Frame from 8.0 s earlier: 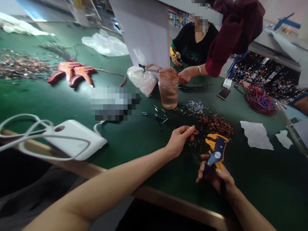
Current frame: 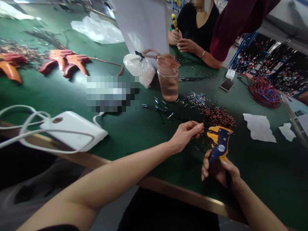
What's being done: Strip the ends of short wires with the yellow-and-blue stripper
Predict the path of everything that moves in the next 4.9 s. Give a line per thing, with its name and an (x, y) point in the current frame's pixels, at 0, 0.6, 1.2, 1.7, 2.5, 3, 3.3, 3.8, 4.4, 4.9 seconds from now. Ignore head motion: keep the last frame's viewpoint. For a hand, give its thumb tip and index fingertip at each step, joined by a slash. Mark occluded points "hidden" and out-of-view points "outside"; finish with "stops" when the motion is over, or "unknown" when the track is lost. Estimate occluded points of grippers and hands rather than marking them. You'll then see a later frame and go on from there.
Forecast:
short black wires with blue-white tips: (193, 123) (194, 125) (192, 120) (196, 127) (197, 127) (198, 129) (199, 129) (193, 121) (195, 124) (195, 124)
left hand: (206, 125)/(202, 130) (207, 128)/(203, 133) (203, 122)/(200, 126) (209, 130)/(205, 136) (210, 131)/(206, 136) (212, 133)/(208, 138) (212, 135)/(208, 139) (204, 122)/(201, 127) (206, 125)/(203, 130) (206, 124)/(205, 130)
right hand: (222, 162)/(207, 156) (217, 161)/(208, 162) (218, 157)/(212, 147) (212, 156)/(210, 148) (211, 156)/(209, 149) (211, 154)/(209, 151) (213, 151)/(212, 154) (222, 159)/(209, 151) (220, 164)/(205, 158) (216, 158)/(213, 162)

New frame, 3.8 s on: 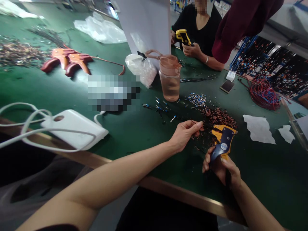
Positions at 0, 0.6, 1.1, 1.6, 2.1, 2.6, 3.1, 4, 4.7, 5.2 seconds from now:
yellow-and-blue wire stripper: (224, 147) (220, 150) (225, 149) (223, 149) (222, 148) (225, 148) (223, 149) (222, 153) (225, 148) (221, 148)
short black wires with blue-white tips: (193, 122) (195, 124) (196, 124) (196, 126) (199, 131) (200, 131) (194, 122) (196, 125) (195, 124) (199, 130)
left hand: (205, 123)/(202, 127) (207, 125)/(203, 131) (207, 125)/(205, 131) (206, 126)/(204, 133) (211, 134)/(209, 142) (212, 135)/(209, 143) (204, 120)/(202, 127) (208, 127)/(206, 134) (206, 126)/(203, 132) (210, 133)/(208, 140)
right hand: (222, 160)/(210, 151) (220, 165)/(206, 158) (217, 159)/(213, 163) (213, 159)/(210, 149) (212, 156)/(209, 150) (215, 152)/(213, 154) (222, 161)/(208, 152) (216, 164)/(210, 165) (216, 157)/(212, 148) (210, 156)/(207, 151)

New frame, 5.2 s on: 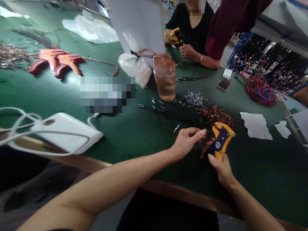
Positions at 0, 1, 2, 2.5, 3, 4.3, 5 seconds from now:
yellow-and-blue wire stripper: (218, 146) (217, 149) (228, 140) (231, 140) (220, 145) (221, 144) (225, 146)
short black wires with blue-white tips: (196, 128) (199, 131) (200, 132) (196, 126) (191, 119) stops
left hand: (207, 131)/(205, 139) (210, 135)/(207, 143) (211, 137)/(203, 137) (207, 130)/(201, 132) (201, 121)/(197, 124) (200, 120)/(197, 123) (202, 123)/(200, 127)
right hand: (208, 154)/(205, 149) (207, 154)/(205, 155) (222, 149)/(213, 142) (226, 150)/(216, 141) (220, 158)/(205, 148) (218, 156)/(207, 148) (217, 156)/(215, 159)

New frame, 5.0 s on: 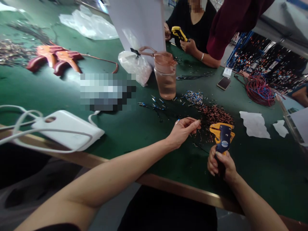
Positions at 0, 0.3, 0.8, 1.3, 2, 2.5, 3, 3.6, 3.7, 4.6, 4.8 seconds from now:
yellow-and-blue wire stripper: (224, 144) (224, 141) (219, 142) (222, 143) (221, 139) (220, 144) (221, 148) (223, 141) (221, 142) (221, 139) (225, 138)
short black wires with blue-white tips: (192, 119) (190, 118) (197, 128) (199, 131) (193, 120) (193, 120) (193, 120) (192, 120) (194, 122) (196, 128) (197, 128)
left hand: (202, 121)/(200, 125) (200, 119)/(198, 123) (208, 131)/(205, 135) (211, 137)/(208, 139) (203, 123)/(201, 126) (204, 124)/(200, 127) (204, 123)/(201, 129) (202, 123)/(200, 127) (204, 125)/(201, 131) (208, 131)/(204, 138) (208, 132)/(204, 139)
right hand: (217, 154)/(214, 156) (220, 152)/(211, 144) (210, 153)/(206, 145) (213, 149)/(210, 151) (221, 148)/(210, 146) (220, 154)/(208, 154) (216, 157)/(210, 160) (216, 150)/(209, 143) (214, 151)/(208, 143) (214, 145)/(210, 147) (220, 146)/(212, 140)

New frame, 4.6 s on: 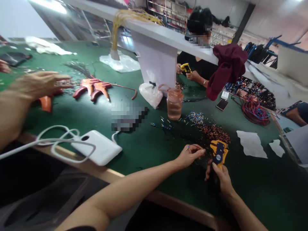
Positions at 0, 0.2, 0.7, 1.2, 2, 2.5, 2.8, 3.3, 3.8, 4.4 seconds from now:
yellow-and-blue wire stripper: (218, 157) (222, 157) (225, 161) (228, 160) (229, 158) (227, 158) (227, 161) (226, 159) (215, 162) (214, 163)
short black wires with blue-white tips: (197, 147) (198, 147) (202, 152) (202, 150) (198, 170) (193, 157) (201, 161) (197, 142) (191, 139) (193, 140)
left hand: (207, 150)/(204, 157) (207, 152)/(204, 157) (212, 158)/(209, 158) (209, 158)/(206, 155) (199, 175)/(200, 173) (193, 162)/(193, 159) (204, 158)/(204, 162) (201, 143)/(199, 144) (196, 140)/(192, 140) (198, 143)/(195, 143)
right hand: (213, 163)/(209, 165) (217, 165)/(211, 159) (221, 169)/(214, 164) (225, 167)/(217, 163) (226, 165)/(218, 160) (226, 167)/(217, 161) (224, 170)/(214, 164) (222, 168)/(214, 160) (212, 172)/(205, 163) (215, 175)/(200, 167)

